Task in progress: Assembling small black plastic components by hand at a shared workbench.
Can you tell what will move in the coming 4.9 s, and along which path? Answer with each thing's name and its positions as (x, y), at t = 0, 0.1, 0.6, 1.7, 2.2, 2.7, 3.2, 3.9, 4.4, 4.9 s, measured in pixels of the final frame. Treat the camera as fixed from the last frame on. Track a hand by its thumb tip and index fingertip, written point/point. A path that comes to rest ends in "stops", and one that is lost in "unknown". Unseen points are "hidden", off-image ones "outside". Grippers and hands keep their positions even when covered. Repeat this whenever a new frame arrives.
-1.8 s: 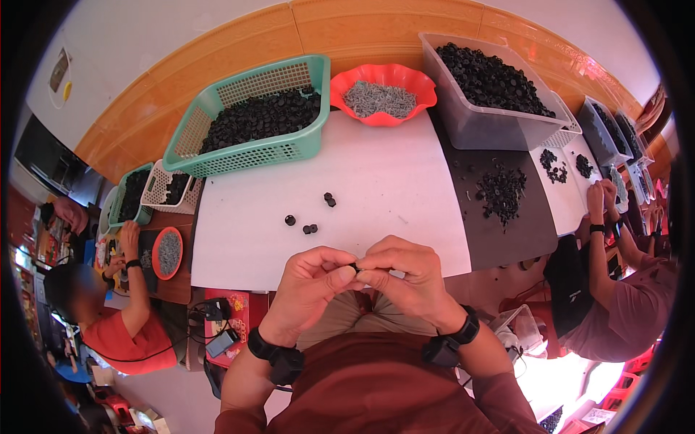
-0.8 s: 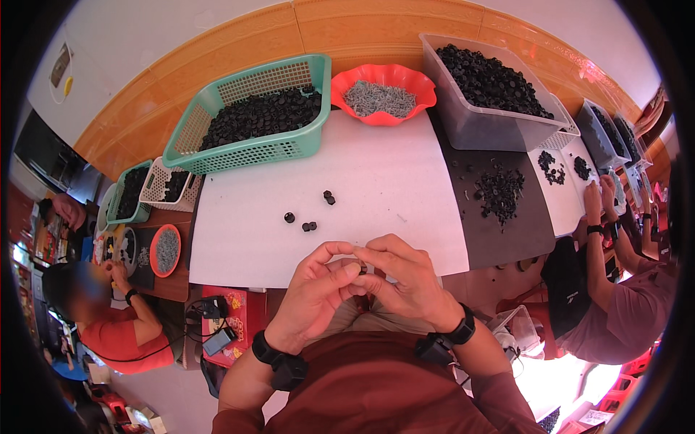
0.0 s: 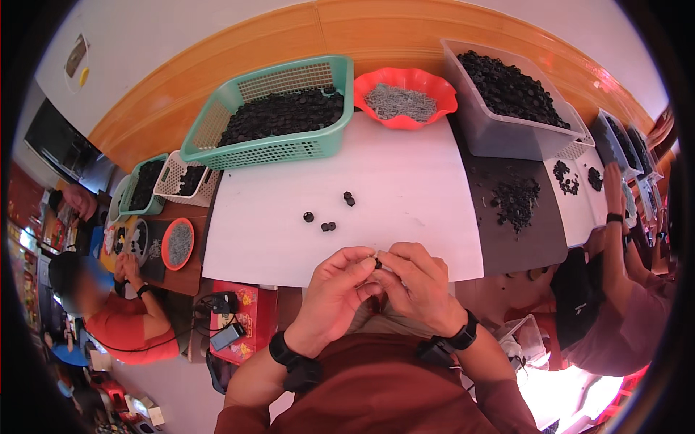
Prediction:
small black wheel with metal axle: (377, 263) (377, 264) (386, 254) (390, 258) (391, 254) (376, 255) (358, 260) (352, 260) (357, 264) (359, 266)
small black plastic wheel: (308, 217) (308, 217) (308, 217) hidden (306, 210) (315, 233) (335, 249) (348, 254) (354, 256) (356, 259)
left hand: (362, 260)/(370, 251) (362, 262)/(370, 253) (306, 221)/(298, 208) (307, 222)/(313, 215) (305, 221)/(307, 213) (306, 238)/(309, 229) (317, 252)/(323, 241) (330, 259)/(339, 247) (338, 264)/(346, 251) (342, 266)/(349, 253)
right hand: (376, 272)/(379, 256) (376, 273)/(380, 257) (383, 262)/(390, 246) (386, 265)/(393, 250) (386, 261)/(393, 246) (374, 264)/(378, 246) (359, 272)/(363, 252) (357, 270)/(355, 251) (360, 271)/(359, 254) (362, 274)/(362, 255)

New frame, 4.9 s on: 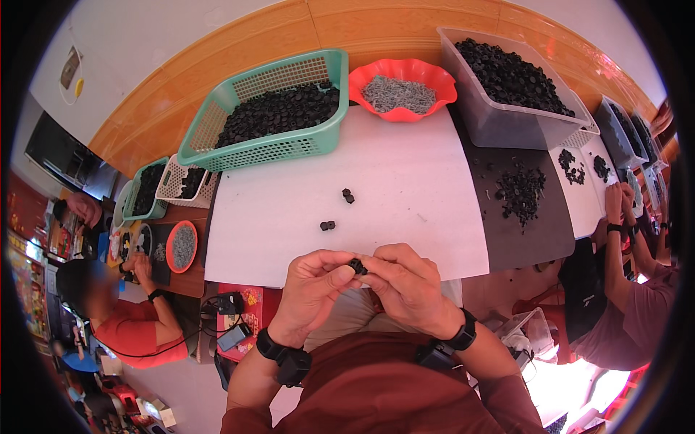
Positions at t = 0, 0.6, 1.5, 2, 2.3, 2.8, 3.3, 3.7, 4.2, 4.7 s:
small black wheel with metal axle: (362, 269) (362, 271) (370, 278) (368, 289) (374, 301) (331, 267) hidden hidden hidden hidden
small black plastic wheel: (355, 265) (357, 265) (367, 276) (366, 288) (371, 300) (330, 267) hidden hidden hidden hidden
left hand: (344, 269)/(351, 256) (346, 272)/(355, 256) (361, 283)/(367, 269) (358, 291)/(357, 276) (366, 300)/(362, 285) (333, 273)/(328, 263) (259, 125)/(253, 117) (311, 207)/(297, 183) (347, 244)/(331, 190) unknown
right hand: (365, 277)/(364, 258) (365, 279)/(364, 260) (373, 285)/(376, 275) (369, 296)/(365, 281) (370, 309)/(368, 294) (390, 293)/(394, 280) (419, 263)/(419, 258) (418, 259)/(419, 256) (419, 252)/(420, 250) (442, 232)/(443, 228)

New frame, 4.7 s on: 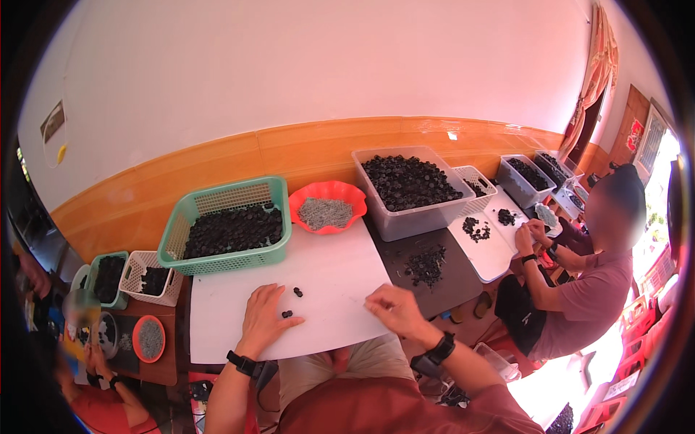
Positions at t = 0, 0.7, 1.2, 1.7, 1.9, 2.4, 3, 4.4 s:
pair of black plastic wheels: (287, 314) (287, 314) (287, 314) (288, 313) (291, 313) (290, 310) (289, 306) (319, 278)
pair of black plastic wheels: (299, 292) (299, 292) (299, 292) (299, 292) (299, 292) (299, 292) (299, 292) (327, 277)
right hand: (368, 304)/(369, 302) (404, 195)/(420, 198) (387, 203)/(389, 194) (395, 198)/(391, 190) (395, 198)/(391, 191) (395, 195)/(391, 188) (393, 196)/(390, 189) (389, 197)/(386, 189)

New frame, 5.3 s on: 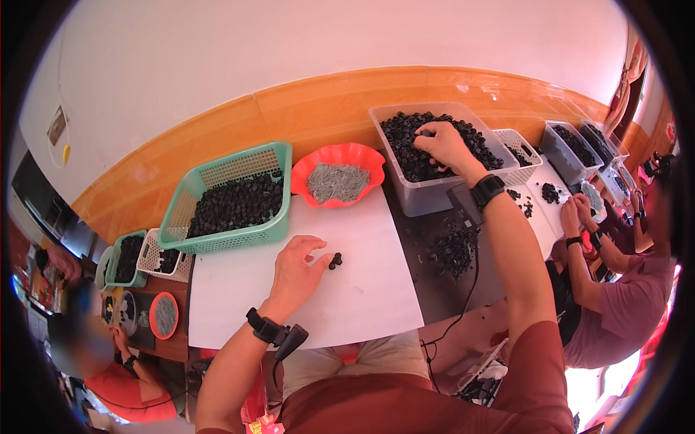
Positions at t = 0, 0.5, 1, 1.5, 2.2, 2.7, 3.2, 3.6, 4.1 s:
handful of black plastic wheels: (430, 143) (340, 191) (349, 221) (381, 237) (390, 250) (295, 265) (286, 273) stops
left hand: (327, 258)/(323, 245) (307, 269)/(291, 250) (332, 313)/(321, 294) (329, 289)/(326, 275) (339, 270)/(349, 263) (276, 289)/(272, 267) (281, 292)/(270, 266) stops
right hand: (416, 142)/(416, 140) (315, 186)/(314, 181) (323, 217)/(322, 215) (361, 232)/(359, 229) (371, 246)/(368, 241) (289, 275)/(285, 262) (289, 284)/(283, 273) (286, 282)/(280, 270) (285, 283)/(277, 269)

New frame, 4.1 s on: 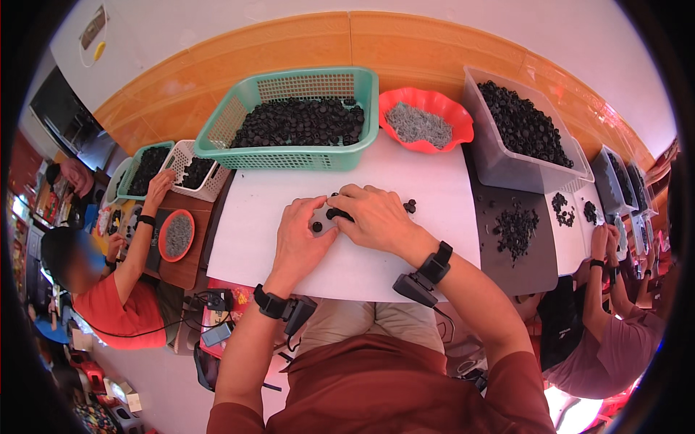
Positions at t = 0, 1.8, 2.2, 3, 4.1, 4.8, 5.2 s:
handful of black plastic wheels: (337, 212) (353, 217) stops
small black plastic wheel: (405, 170) (405, 170) (405, 170) hidden (357, 192) hidden hidden
small black plastic wheel: hidden hidden hidden hidden hidden (433, 327) (409, 322)
left hand: (333, 231)/(323, 197) (331, 230)/(327, 208) (342, 218)/(339, 200) (380, 166)/(381, 162) (349, 196)/(353, 192) (353, 206)/(353, 194) (405, 317)/(410, 307)
right hand: (342, 220)/(335, 203) (369, 293)/(361, 280) (366, 290)/(359, 275) (375, 298)/(372, 290) (384, 301)/(382, 291) (433, 334)/(434, 322) (407, 330)/(410, 313)

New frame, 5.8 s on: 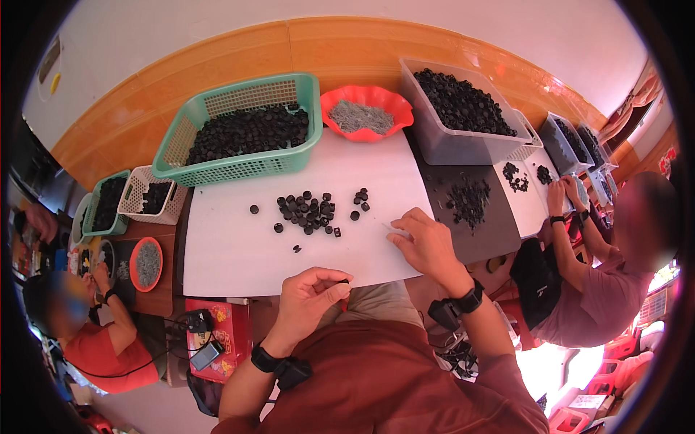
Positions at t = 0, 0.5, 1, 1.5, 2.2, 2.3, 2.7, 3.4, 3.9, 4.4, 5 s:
small black plastic wheel: (344, 282) (317, 281) (280, 253) (283, 244) hidden hidden hidden (398, 313) (399, 312) (412, 316) (418, 316)
thin metal axle pin: (387, 226) (386, 224) (395, 228) (393, 234) (385, 295) (389, 292) (405, 296) (421, 319) hidden hidden hidden
black cable: hidden hidden hidden hidden hidden hidden (506, 368) (506, 368) (481, 410) (473, 425) (481, 423)
left hand: (346, 287)/(348, 277) (320, 284)/(319, 274) (284, 255)/(281, 247) (285, 256)/(282, 245) (372, 299)/(377, 291) (375, 300)/(380, 292) (381, 298)/(383, 293) (393, 314)/(396, 309) (396, 313)/(397, 308) (410, 317)/(410, 312) (415, 318)/(414, 313)
right hand: (392, 241)/(393, 229) (394, 228)/(393, 223) (400, 231)/(403, 226) (396, 236)/(399, 231) (383, 293)/(386, 291) (387, 293)/(388, 291) (409, 300)/(413, 296) (426, 327)/(428, 324) (461, 364)/(464, 361) (471, 387)/(471, 385) (468, 386)/(466, 385)

